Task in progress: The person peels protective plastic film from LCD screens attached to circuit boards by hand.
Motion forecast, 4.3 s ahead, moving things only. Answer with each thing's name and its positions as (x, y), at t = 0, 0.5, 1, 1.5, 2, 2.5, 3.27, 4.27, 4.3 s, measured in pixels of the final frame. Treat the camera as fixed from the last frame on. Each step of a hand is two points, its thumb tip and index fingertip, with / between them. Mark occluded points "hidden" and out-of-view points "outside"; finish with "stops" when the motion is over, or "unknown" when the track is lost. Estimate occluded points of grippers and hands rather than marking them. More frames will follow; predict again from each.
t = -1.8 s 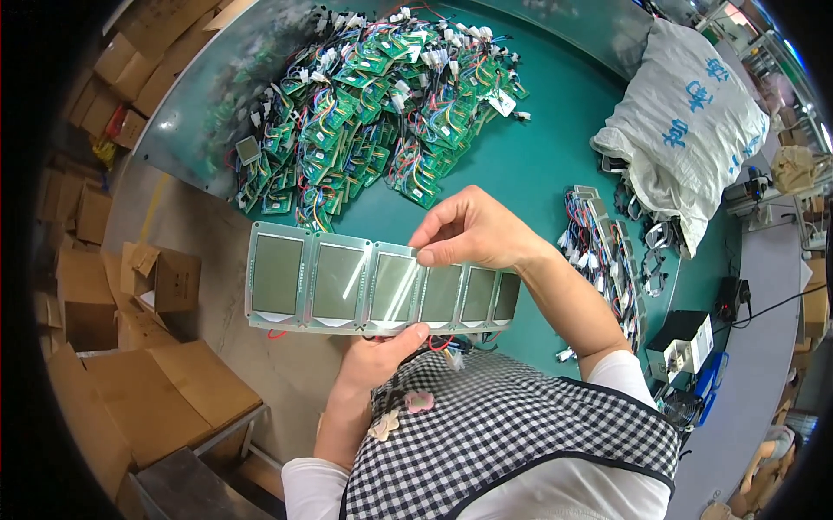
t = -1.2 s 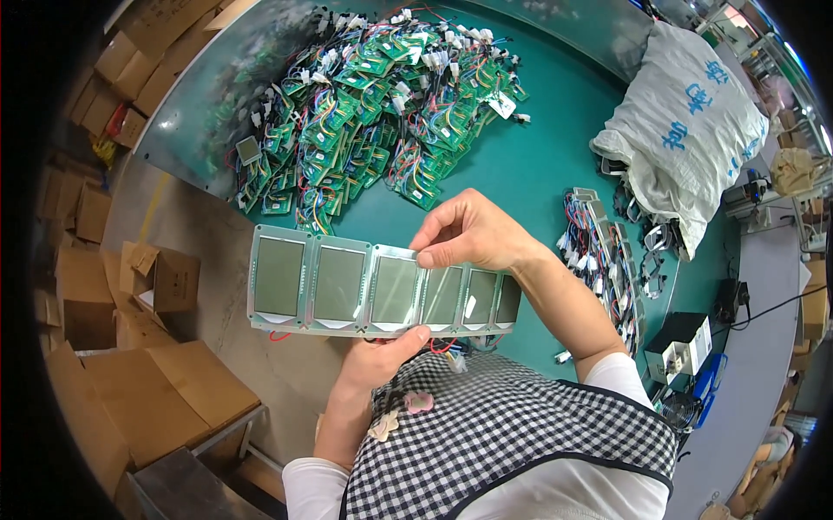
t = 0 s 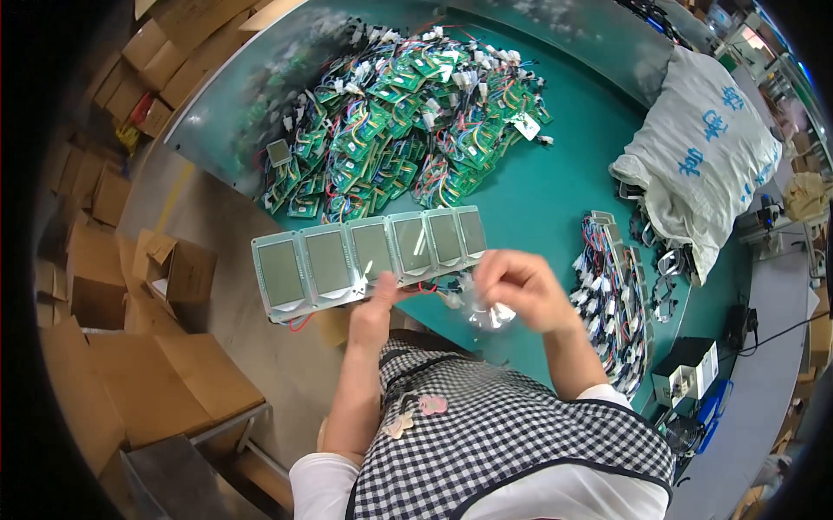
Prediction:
strip of green circuit boards with LCD screens: (374, 257) (409, 268) (417, 274) (417, 275) (420, 279) (432, 292) (432, 293) (364, 248) (367, 245)
left hand: (387, 279)/(400, 258) (435, 288)/(421, 263) (447, 305)/(431, 265) (446, 307)/(437, 283) (451, 297)/(452, 287) (456, 318)/(458, 303) (455, 318)/(460, 308) (388, 258)/(403, 255) (389, 258)/(404, 254)
right hand: (479, 289)/(486, 292) (434, 273)/(431, 220) (395, 292)/(395, 265) (404, 302)/(418, 281) (416, 276)/(431, 257) (436, 263)/(430, 252) (433, 265)/(429, 253) (480, 296)/(488, 288) (485, 295)/(496, 286)

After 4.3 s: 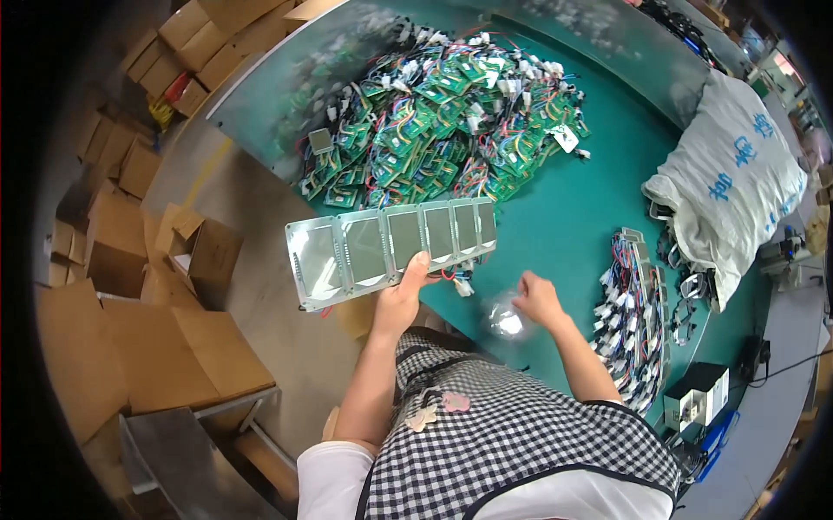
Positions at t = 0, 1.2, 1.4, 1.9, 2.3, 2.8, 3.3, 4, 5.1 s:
strip of green circuit boards with LCD screens: (396, 246) (454, 267) (450, 272) (450, 270) (442, 279) (445, 280) (445, 284) (465, 273) (483, 293)
left hand: (416, 259)/(431, 256) (484, 280)/(478, 258) (480, 283)/(471, 261) (476, 288)/(460, 262) (476, 292)/(472, 279) (482, 302)/(481, 292) (482, 304)/(483, 294) (493, 292)/(495, 269) (469, 278)/(503, 253)
right hand: (506, 300)/(517, 292) (382, 312)/(409, 285) (389, 303)/(406, 284) (410, 296)/(424, 281) (413, 250)/(410, 226) (417, 254)/(407, 241) (416, 257)/(408, 245) (405, 272)/(434, 248) (582, 265)/(557, 252)

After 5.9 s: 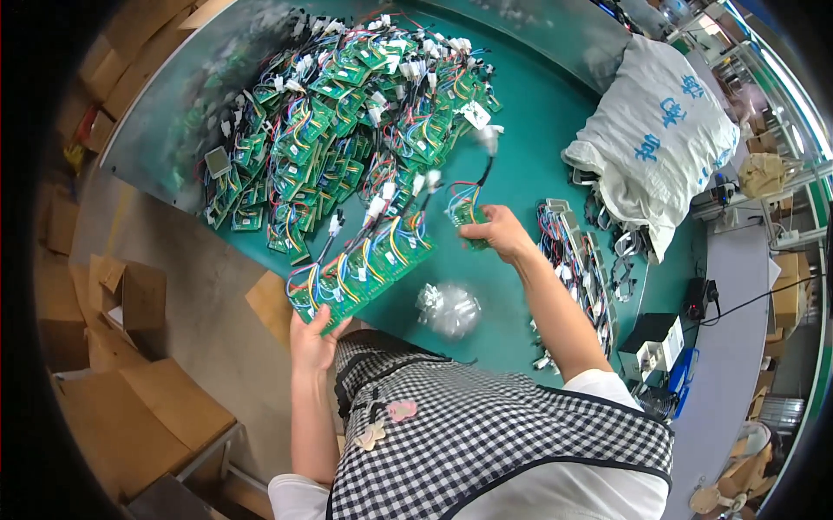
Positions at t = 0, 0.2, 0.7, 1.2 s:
strip of green circuit boards with LCD screens: (363, 273) (366, 273) (345, 278) (369, 280)
small green circuit boards with wires: (470, 221) (446, 231) (452, 230) (414, 239)
left hand: (330, 304)/(321, 282) (328, 308)/(322, 285) (328, 304)/(316, 286) (354, 300)/(334, 280)
right hand: (464, 233)/(465, 218) (433, 242)/(431, 228) (444, 248)/(442, 232) (407, 256)/(406, 232)

